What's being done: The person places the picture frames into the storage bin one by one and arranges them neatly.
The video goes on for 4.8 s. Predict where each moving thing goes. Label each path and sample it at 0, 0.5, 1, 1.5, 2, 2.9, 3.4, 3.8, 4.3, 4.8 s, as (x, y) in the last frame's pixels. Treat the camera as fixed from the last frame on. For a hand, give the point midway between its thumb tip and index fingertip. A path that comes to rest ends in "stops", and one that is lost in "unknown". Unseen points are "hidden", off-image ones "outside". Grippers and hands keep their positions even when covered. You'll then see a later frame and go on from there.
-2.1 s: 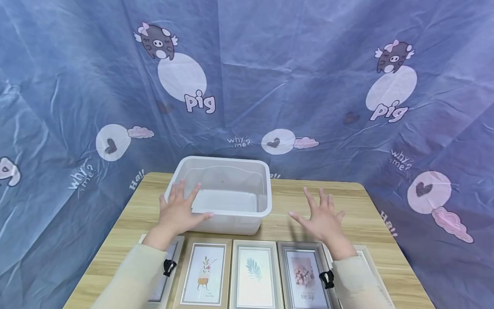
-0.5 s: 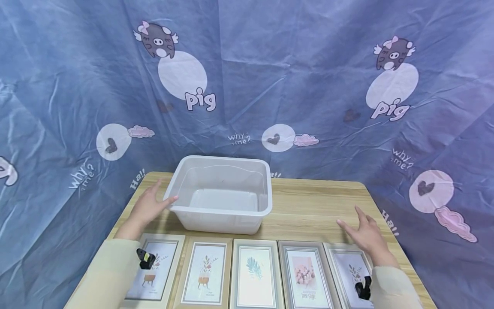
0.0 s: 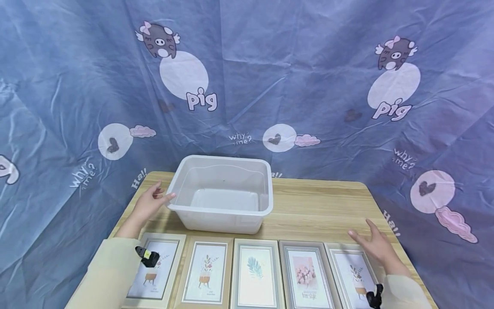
cream picture frame with deer print: (356, 276) (356, 276) (356, 276) (356, 276) (356, 276) (353, 270) (355, 269) (358, 270) (363, 269) (368, 250)
right hand: (368, 227) (374, 237) (375, 247) (373, 251) (372, 253) (371, 252) (374, 250) (379, 249) (389, 248) (405, 232)

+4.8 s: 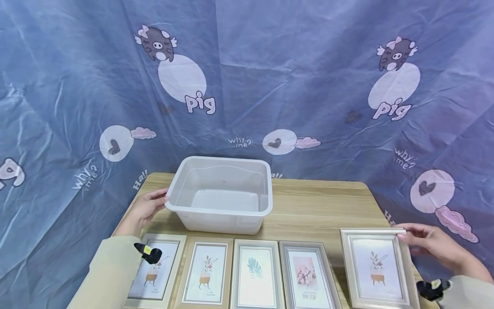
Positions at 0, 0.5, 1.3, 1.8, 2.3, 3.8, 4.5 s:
cream picture frame with deer print: (377, 268) (368, 229) (330, 173) (302, 159) (277, 153) (259, 185) (264, 184)
right hand: (407, 233) (411, 210) (381, 172) (351, 159) (317, 156) (272, 190) (268, 195)

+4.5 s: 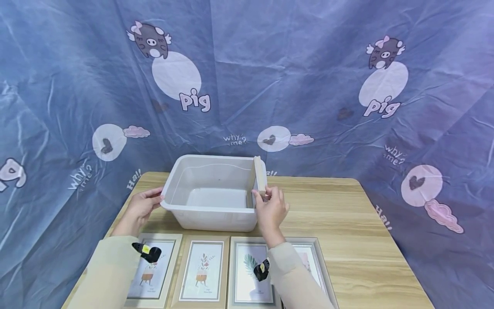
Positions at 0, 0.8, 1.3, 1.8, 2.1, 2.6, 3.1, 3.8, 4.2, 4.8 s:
right hand: (264, 192) (264, 196) (265, 196) (272, 192) (280, 195) (294, 207) (308, 222) (315, 239) (315, 246) (317, 243)

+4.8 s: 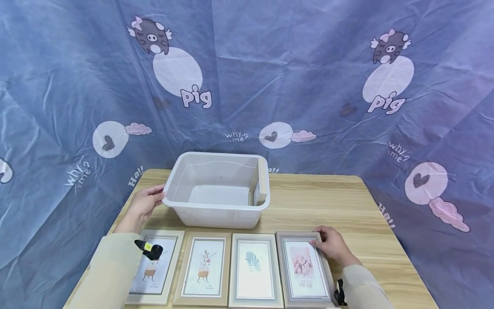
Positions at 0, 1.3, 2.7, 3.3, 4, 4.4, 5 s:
silver picture frame with pink flower print: (304, 268) (317, 267) (326, 192) (321, 161) (289, 136) (269, 140) (252, 160)
right hand: (318, 241) (338, 225) (362, 178) (360, 156) (324, 134) (298, 137) (269, 157)

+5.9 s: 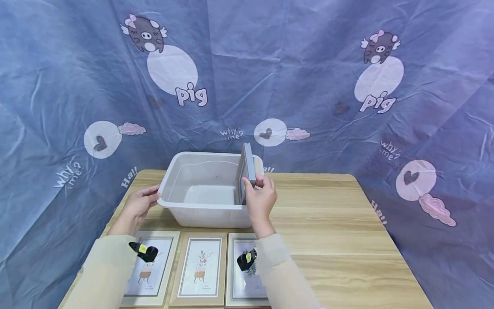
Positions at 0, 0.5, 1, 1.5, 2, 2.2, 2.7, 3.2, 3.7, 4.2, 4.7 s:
right hand: (253, 178) (253, 183) (250, 185) (249, 189) (250, 193) (251, 193) (254, 192) (265, 201) (266, 220) (266, 234) (267, 240)

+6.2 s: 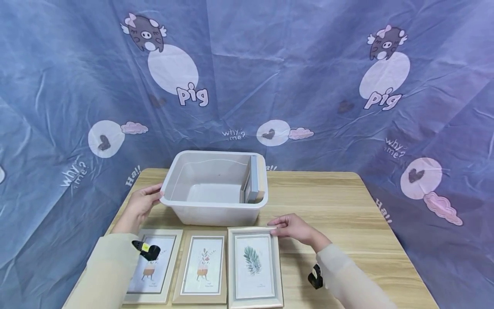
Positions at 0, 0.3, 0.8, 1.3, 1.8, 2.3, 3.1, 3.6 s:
blue-edged picture frame with green leaf print: (254, 266) (256, 268) (261, 261) (246, 215) (233, 174) (228, 160) (231, 167) (233, 175)
right hand: (275, 232) (281, 236) (288, 229) (288, 197) (282, 170) (269, 163) (254, 171) (251, 178)

